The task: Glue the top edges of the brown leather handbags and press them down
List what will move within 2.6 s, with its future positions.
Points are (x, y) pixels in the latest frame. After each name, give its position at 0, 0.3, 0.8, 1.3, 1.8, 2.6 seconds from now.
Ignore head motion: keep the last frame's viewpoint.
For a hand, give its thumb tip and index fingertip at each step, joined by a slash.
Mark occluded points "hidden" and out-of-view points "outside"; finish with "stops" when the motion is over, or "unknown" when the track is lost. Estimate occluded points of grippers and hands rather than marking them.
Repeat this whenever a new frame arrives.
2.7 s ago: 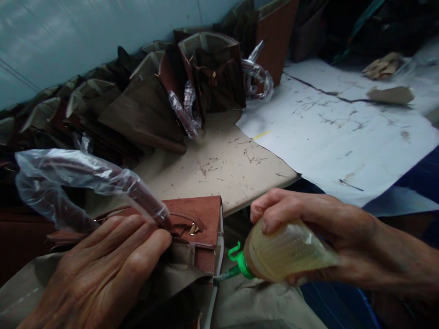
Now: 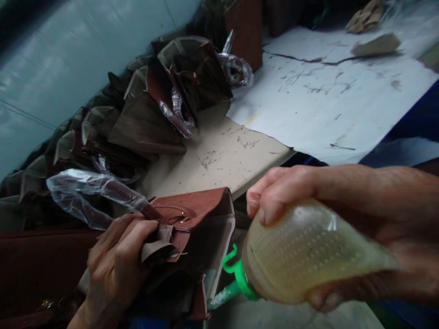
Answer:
squeeze glue bottle with green nozzle: (302, 254) (289, 250) (289, 254) (288, 241) (306, 259) (316, 259)
brown leather handbag: (182, 251) (184, 253) (184, 252) (182, 244) stops
left hand: (169, 239)/(160, 228) (162, 241)/(155, 231) (165, 248)/(157, 239) (148, 231)/(136, 233) (155, 227)/(147, 225) (154, 230)/(148, 225)
right hand: (289, 296)/(265, 225) (281, 287)/(250, 226) (273, 299)/(253, 241) (273, 242)/(264, 220) (292, 247)/(278, 233) (291, 251)/(279, 233)

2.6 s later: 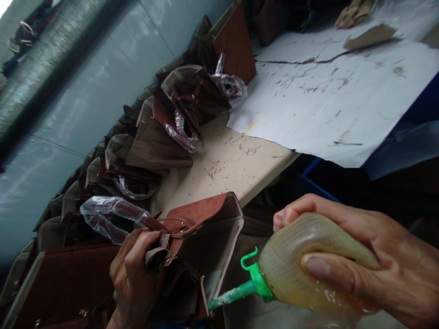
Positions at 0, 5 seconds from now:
squeeze glue bottle with green nozzle: (312, 263) (361, 30)
right hand: (284, 255)/(279, 239) (370, 23)/(378, 19)

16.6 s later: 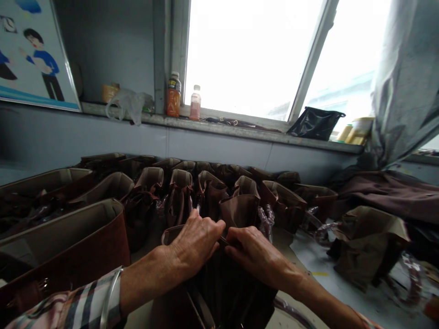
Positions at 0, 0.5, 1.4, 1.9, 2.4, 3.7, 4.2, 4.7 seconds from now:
brown leather handbag: (226, 291) (226, 285) (229, 289) (226, 303) (214, 327) (175, 297) (175, 287) (174, 293)
left hand: (211, 242)/(217, 237) (207, 234)/(213, 230) (211, 235)/(215, 236) (225, 241)/(223, 234) outside/(165, 327) unknown
right hand: (230, 250)/(232, 251) (237, 252)/(242, 257) (234, 252)/(238, 254) (216, 239)/(223, 244) (234, 245)/(214, 224) (179, 239)/(178, 244) (165, 237)/(166, 237) (162, 232)/(166, 237)

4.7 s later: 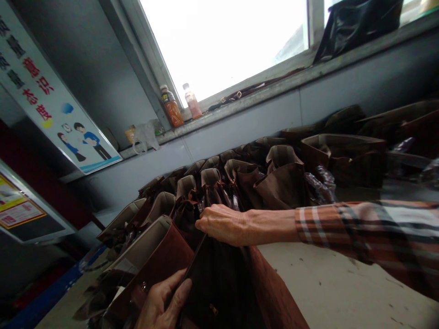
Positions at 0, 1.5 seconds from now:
brown leather handbag: (237, 285) (238, 296)
left hand: (193, 275)/(200, 272) (202, 245)/(216, 250)
right hand: (207, 233)/(211, 237) (278, 248)/(275, 258)

